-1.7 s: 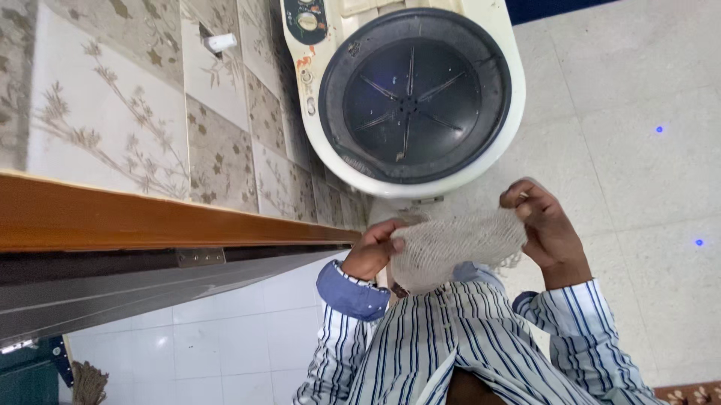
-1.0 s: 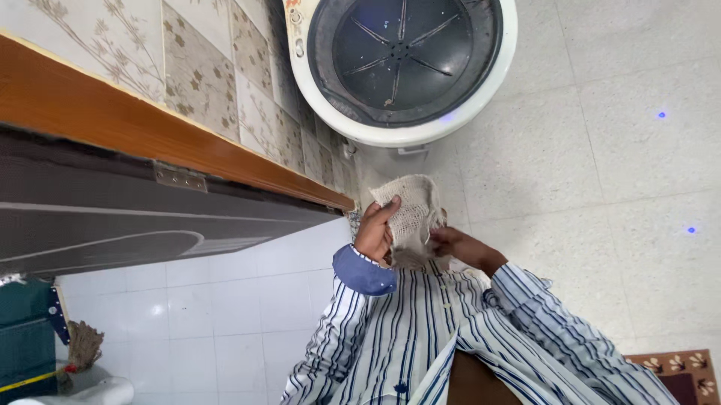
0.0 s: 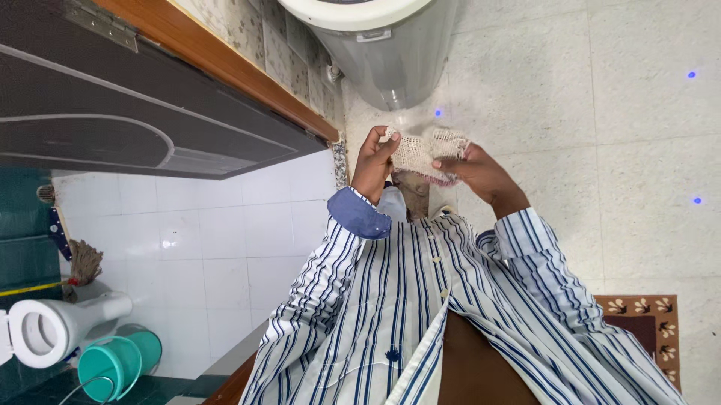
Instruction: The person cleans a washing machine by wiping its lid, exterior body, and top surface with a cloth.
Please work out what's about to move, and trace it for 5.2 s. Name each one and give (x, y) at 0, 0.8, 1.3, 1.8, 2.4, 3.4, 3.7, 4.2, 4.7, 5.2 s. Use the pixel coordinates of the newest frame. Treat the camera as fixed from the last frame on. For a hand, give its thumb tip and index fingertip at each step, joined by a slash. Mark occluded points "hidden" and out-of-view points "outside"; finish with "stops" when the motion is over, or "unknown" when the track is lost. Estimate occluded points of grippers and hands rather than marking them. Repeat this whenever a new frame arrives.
beige woven cloth: (425, 154) (439, 171) (429, 143) (415, 112) (390, 55) (423, 100) (412, 45) (421, 22) (425, 12) (375, 9)
left hand: (396, 138)/(395, 135) (417, 183)/(419, 158) (400, 156)/(396, 148) (390, 123)/(388, 117) (369, 69)/(366, 56) (419, 107)/(417, 92) (401, 68)/(390, 43) (402, 54)/(396, 31) (426, 47)/(408, 27) (359, 25)/(331, 8)
right hand: (440, 159)/(436, 135) (457, 180)/(465, 148) (456, 142)/(459, 135) (443, 110)/(444, 96) (406, 69)/(413, 35) (418, 114)/(422, 105) (396, 56)/(405, 37) (407, 35)/(422, 14) (409, 32)/(421, 9) (373, 30)/(375, 12)

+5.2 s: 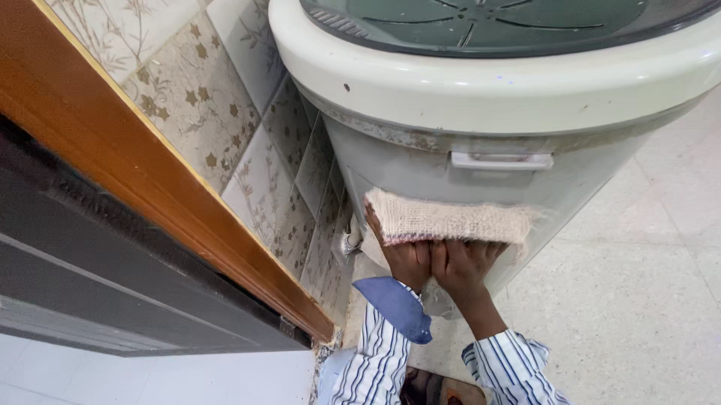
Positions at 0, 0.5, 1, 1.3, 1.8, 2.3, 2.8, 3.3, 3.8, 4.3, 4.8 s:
beige woven cloth: (447, 220) (392, 171) (430, 264) (516, 184) (479, 280) (547, 239) (506, 272) (535, 219) (504, 252) (509, 256) (519, 238)
left hand: (425, 233)/(393, 207) (378, 167)/(371, 151) (423, 265)/(415, 247) (491, 207)/(484, 192) (460, 291)/(460, 279) (506, 279)/(526, 274) (457, 286)/(477, 277) (466, 298)/(466, 285) (477, 254)/(439, 229) (479, 260)/(440, 233) (464, 216)/(406, 178)
right hand: (437, 240)/(444, 223) (390, 214)/(394, 192) (421, 290)/(428, 269) (525, 206)/(599, 185) (480, 283)/(523, 270) (581, 236)/(647, 209) (562, 256)/(596, 236) (553, 209)/(629, 199) (572, 237)/(627, 216) (574, 240)/(644, 221) (591, 232)/(665, 213)

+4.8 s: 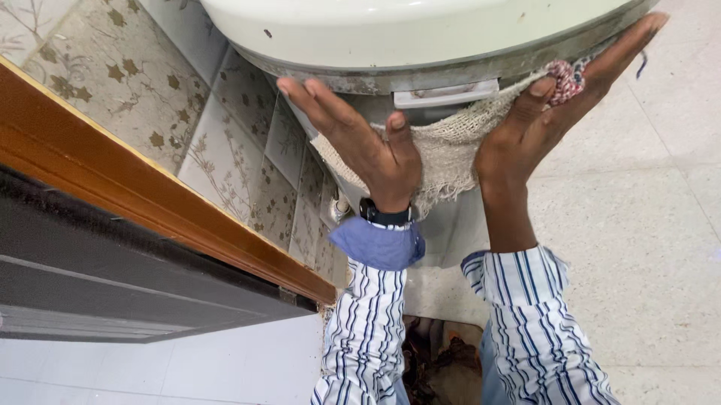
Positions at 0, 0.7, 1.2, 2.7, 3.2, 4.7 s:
beige woven cloth: (454, 141) (412, 154) (424, 205) (411, 193) (454, 184) (409, 21)
left hand: (391, 130)/(321, 103) (336, 139)/(281, 119) (368, 196)/(337, 182) (332, 166)/(303, 163) (482, 234)/(502, 212) (367, 3)/outside
right hand: (527, 117)/(600, 78) (470, 125)/(547, 91) (469, 189)/(522, 173) (460, 166)/(522, 148) (492, 141)/(555, 112) outside

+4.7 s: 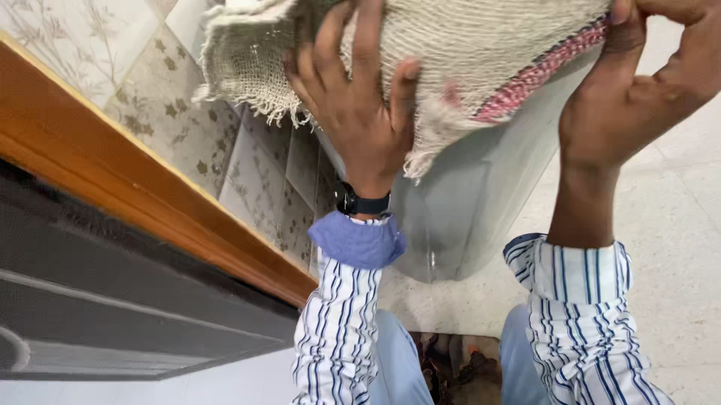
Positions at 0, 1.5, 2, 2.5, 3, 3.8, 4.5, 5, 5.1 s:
beige woven cloth: (434, 62) outside outside (346, 22) outside outside outside (415, 46) (411, 63)
left hand: (399, 52)/(364, 1) outside (231, 3)/outside (254, 1)/(260, 9) outside outside outside (430, 38)/(403, 47) (412, 38)/(394, 45)

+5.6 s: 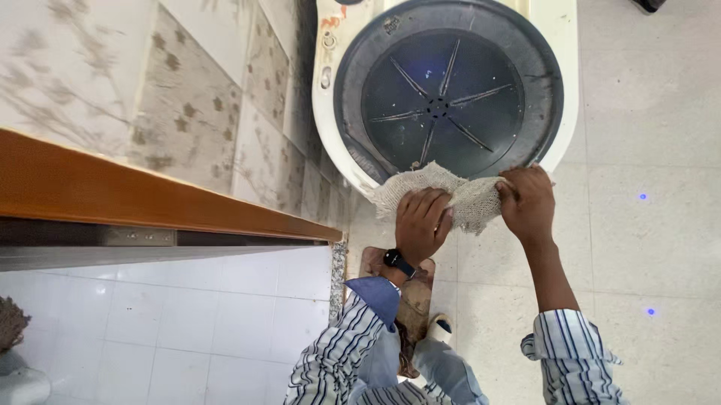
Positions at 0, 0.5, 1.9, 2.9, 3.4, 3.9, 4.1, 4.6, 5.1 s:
beige woven cloth: (442, 195) (444, 190) (502, 103) (535, 176) (537, 180) (526, 193) (481, 187) (545, 173) (486, 178)
left hand: (448, 212)/(446, 198) (447, 217)/(441, 191) (520, 103)/(511, 79) (573, 144)/(542, 142) (589, 158)/(557, 156) (567, 169)/(533, 170) (514, 174)/(489, 174) (594, 160)/(561, 164) (534, 175)/(512, 177)
right hand: (495, 181)/(496, 178) (458, 186)/(459, 176) (524, 129)/(519, 103) (567, 156)/(548, 153) (558, 164)/(540, 158) (530, 183)/(530, 174) (489, 181)/(488, 171) (549, 173)/(520, 152) (486, 178)/(464, 165)

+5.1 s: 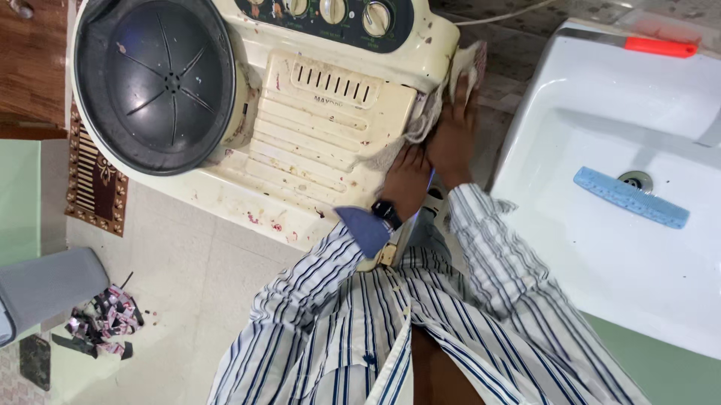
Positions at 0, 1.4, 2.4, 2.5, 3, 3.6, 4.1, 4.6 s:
beige woven cloth: (426, 118) (485, 230) (414, 291) (414, 323) (332, 344) (389, 257) (367, 224) (460, 209)
left hand: (426, 178)/(427, 153) (491, 296)/(491, 287) (390, 291)/(403, 279) (368, 304)/(373, 290) (280, 316)/(278, 297) (318, 248)/(313, 221) (318, 244)/(310, 214) (323, 234)/(325, 220)
right hand: (427, 119)/(447, 85) (498, 235)/(511, 203) (446, 287)/(444, 278) (442, 312)/(441, 297) (397, 333)/(399, 295) (356, 284)/(349, 253) (325, 277)/(325, 251) (402, 216)/(424, 189)

